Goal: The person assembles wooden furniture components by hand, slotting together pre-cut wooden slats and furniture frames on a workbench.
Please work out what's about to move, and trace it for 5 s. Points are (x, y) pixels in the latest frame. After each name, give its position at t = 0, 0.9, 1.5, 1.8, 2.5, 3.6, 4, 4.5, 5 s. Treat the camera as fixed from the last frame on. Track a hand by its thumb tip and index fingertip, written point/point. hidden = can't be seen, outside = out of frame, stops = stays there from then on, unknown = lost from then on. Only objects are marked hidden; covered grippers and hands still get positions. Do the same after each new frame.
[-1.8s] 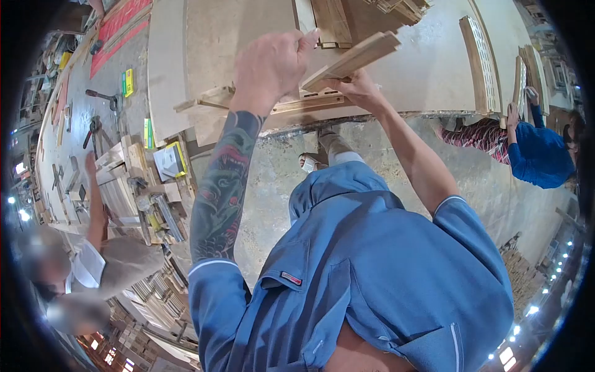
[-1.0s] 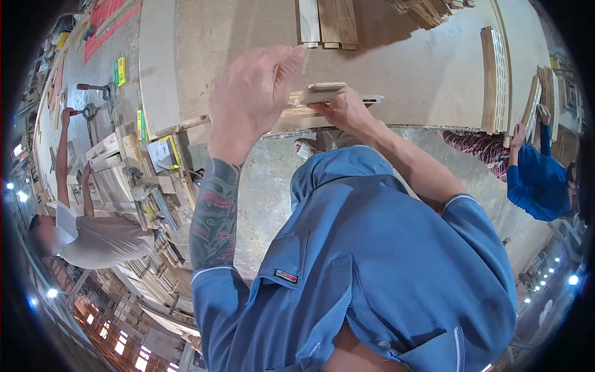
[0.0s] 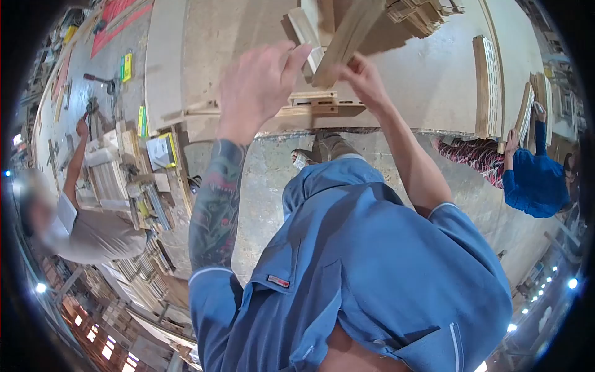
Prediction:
long slotted wooden rail: (279, 112) (279, 112) (279, 112) (279, 112) (279, 112) (279, 112) (279, 112) (279, 112) (294, 100)
light wooden slat: (303, 33) (303, 33) (359, 74) (336, 96) hidden (336, 93) (336, 93) (336, 93) (309, 117)
tan wooden slat: (349, 39) (325, 51) hidden hidden hidden hidden hidden hidden (269, 130)
whitish wooden slat: (310, 7) (310, 7) (310, 7) (310, 7) (286, 44) (371, 95) (371, 95) (371, 95) (343, 114)
brown wooden slat: (326, 17) (326, 17) (326, 17) (326, 17) (326, 17) (320, 12) (374, 52) (395, 99) (372, 120)
left hand: (304, 50)/(289, 51) (336, 55)/(318, 53) (336, 58)/(319, 58) (334, 59)/(318, 58) (335, 60)/(319, 57) (332, 55)/(314, 51) (336, 58)/(314, 51) (336, 59)/(315, 52) (187, 163)/(207, 136)
right hand: (339, 62)/(337, 57) (320, 69)/(324, 64) (335, 100)/(334, 88) (334, 109)/(330, 101) (307, 64)/(305, 50) (317, 34)/(337, 21) (375, 70)/(373, 68) (378, 105)/(375, 95) (376, 98)/(367, 88)

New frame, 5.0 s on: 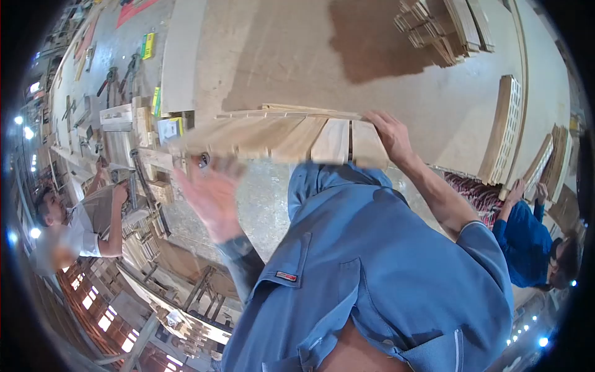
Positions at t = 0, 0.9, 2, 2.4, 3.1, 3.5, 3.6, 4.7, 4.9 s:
long slotted wooden rail: (293, 114) outside outside outside hidden hidden hidden hidden hidden
light wooden slat: (297, 139) outside hidden hidden hidden hidden hidden hidden hidden
tan wooden slat: (267, 137) outside hidden hidden hidden hidden hidden hidden hidden
whitish wooden slat: (332, 140) outside hidden hidden hidden hidden hidden hidden hidden
brown wooden slat: (369, 144) outside hidden hidden hidden hidden hidden hidden hidden
long slotted wooden rail: hidden hidden (359, 104) (231, 10) (287, 131) (308, 129) stops
long slotted wooden rail: hidden hidden (352, 97) (224, 15) (224, 6) stops
left hand: (179, 171)/(201, 146) (246, 37)/(251, 41) (315, 134)/(311, 110) (218, 55)/(207, 54) (264, 123)/(270, 109) (447, 45)/(431, 26) (469, 42)/(446, 21) (294, 62)/(272, 48) (305, 60)/(289, 49)
right hand: (373, 127)/(366, 116) (444, 156)/(457, 155) (394, 153)/(399, 147) (329, 120)/(337, 110) (343, 133)/(342, 123) (501, 46)/(502, 50) (498, 38)/(491, 40) (331, 60)/(356, 57) (316, 63)/(336, 59)

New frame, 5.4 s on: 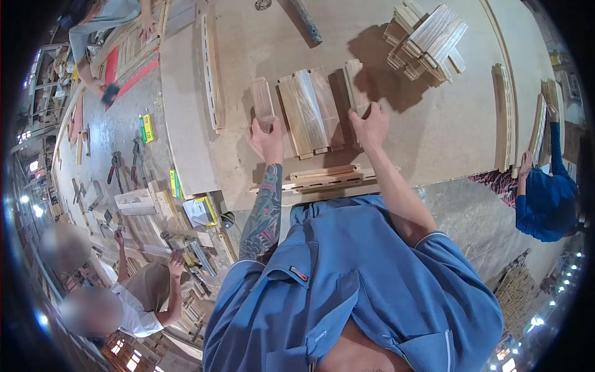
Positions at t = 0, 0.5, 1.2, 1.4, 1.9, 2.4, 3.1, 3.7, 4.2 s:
reddish-brown wooden slat: (263, 102) (259, 100) (259, 174) (249, 193) hidden hidden hidden hidden hidden
cream wooden slat: hidden (268, 111) (268, 111) (268, 111) (268, 111) (249, 123) (281, 189) hidden hidden
grey-white wooden slat: (310, 110) (310, 110) (310, 110) (310, 110) (310, 110) (310, 110) (310, 110) (310, 110) (315, 121)
grey-brown wooden slat: (356, 89) (355, 93) (358, 107) stops
brown wooden slat: hidden (359, 89) (371, 111) stops
left hand: (281, 120)/(262, 116) (265, 122)/(252, 119) (248, 163)/(249, 151) (210, 183)/(209, 170) (271, 200)/(262, 189) (271, 211)/(257, 194) (245, 204)/(246, 172) (276, 201)/(262, 186) (266, 196)/(256, 187)
right hand: (350, 113)/(367, 106) (353, 108)/(369, 103) (263, 177)/(263, 165) (262, 188)/(260, 181) (255, 202)/(248, 189) (263, 154)/(257, 133) (281, 194)/(278, 183) (287, 201)/(275, 193) (298, 95)/(301, 75)

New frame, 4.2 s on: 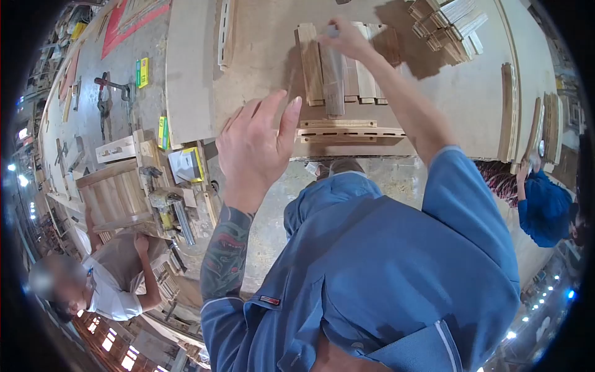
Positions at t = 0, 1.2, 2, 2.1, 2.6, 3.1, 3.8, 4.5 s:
tan wooden slat: (311, 64) (311, 64) (311, 64) (311, 64) (311, 64) (311, 64) (311, 64) (392, 110)
grey-white wooden slat: (333, 73) (308, 137) hidden hidden hidden hidden hidden hidden
grey-brown wooden slat: (380, 64) (380, 64) (379, 69) (380, 83) (409, 96) (355, 127) hidden hidden
left hand: (295, 104)/(281, 97) (302, 99)/(294, 89) (353, 119)/(333, 117) (351, 119)/(332, 119) (374, 130)/(341, 129) (383, 142)/(350, 135) (367, 127)/(342, 129) (371, 136)/(341, 127)
right hand: (321, 40)/(328, 23) (312, 143)/(313, 134) (372, 44)/(372, 24) (373, 54)/(374, 35) (398, 110)/(398, 98) (340, 148)/(343, 133) (326, 70)/(328, 63) (370, 128)/(366, 116)

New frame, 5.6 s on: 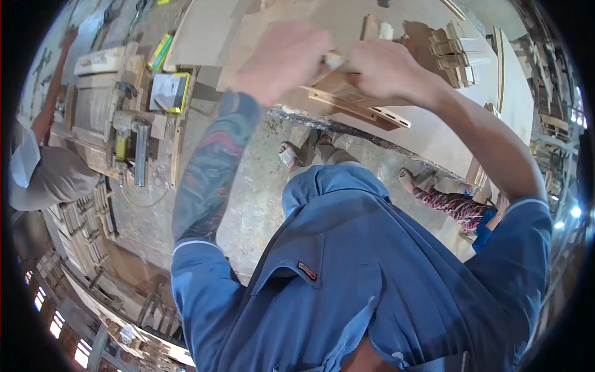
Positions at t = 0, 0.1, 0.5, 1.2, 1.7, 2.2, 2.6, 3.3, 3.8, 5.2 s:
tan wooden slat: (335, 63) (338, 63) hidden hidden hidden (410, 99) (410, 99) hidden hidden hidden
pinkish wooden slat: hidden hidden hidden (371, 41) (344, 33) (425, 104) (407, 108) hidden hidden (418, 116)
whitish wooden slat: (389, 53) (389, 53) (389, 53) (389, 53) (389, 53) (389, 53) (389, 53) (376, 44) (413, 108) (402, 107)
brown wooden slat: (416, 71) (416, 71) (416, 71) (416, 71) (416, 71) (416, 71) (416, 71) (416, 71) (416, 71) (424, 119)
left hand: (318, 68)/(320, 52) (319, 65)/(322, 54) (322, 58)/(325, 61) (426, 63)/(415, 41) (427, 79)/(413, 61) (428, 83)/(416, 63) (429, 85)/(416, 63) (449, 98)/(428, 84) (448, 99)/(428, 82) (446, 98)/(427, 87)
right hand: (350, 80)/(350, 68) (360, 88)/(364, 78) (353, 85)/(362, 82) (369, 64)/(387, 65) (346, 60)/(358, 47) (399, 108)/(396, 103) (386, 114)/(388, 105) (383, 66)/(385, 65) (400, 119)/(400, 109) (410, 126)/(410, 121)

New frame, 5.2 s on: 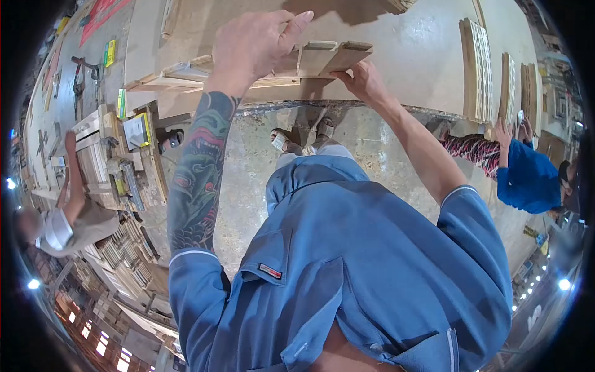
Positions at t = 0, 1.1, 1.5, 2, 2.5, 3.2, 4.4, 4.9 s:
long slotted wooden rail: (265, 83) outside outside hidden hidden hidden hidden hidden
reddish-brown wooden slat: (141, 84) (153, 52) hidden hidden hidden hidden hidden hidden
cream wooden slat: (175, 73) (162, 37) hidden hidden hidden hidden hidden hidden
grey-white wooden slat: (191, 70) (172, 26) hidden hidden hidden hidden hidden hidden
pinkish wooden slat: (286, 63) outside hidden hidden hidden hidden hidden hidden
whitish wooden slat: (316, 58) outside hidden hidden hidden hidden hidden hidden
brown wooden slat: (346, 59) outside hidden hidden hidden hidden hidden hidden
long slotted wooden rail: hidden hidden hidden (456, 62) (361, 46) (168, 9) (281, 75) (281, 75)
bundle of pinkish wooden slats: hidden hidden hidden hidden hidden outside outside (222, 23)
left hand: (305, 23)/(289, 26) (196, 16)/(216, 12) outside (432, 70)/(420, 62) (314, 69)/(312, 57) (148, 59)/(141, 60) outside (212, 38)/(213, 44)
right hand: (336, 73)/(335, 67) (355, 84)/(357, 79) (422, 104)/(424, 103) (449, 101)/(453, 105) (403, 89)/(404, 83) (294, 64)/(302, 32) outside (283, 27)/(297, 24)

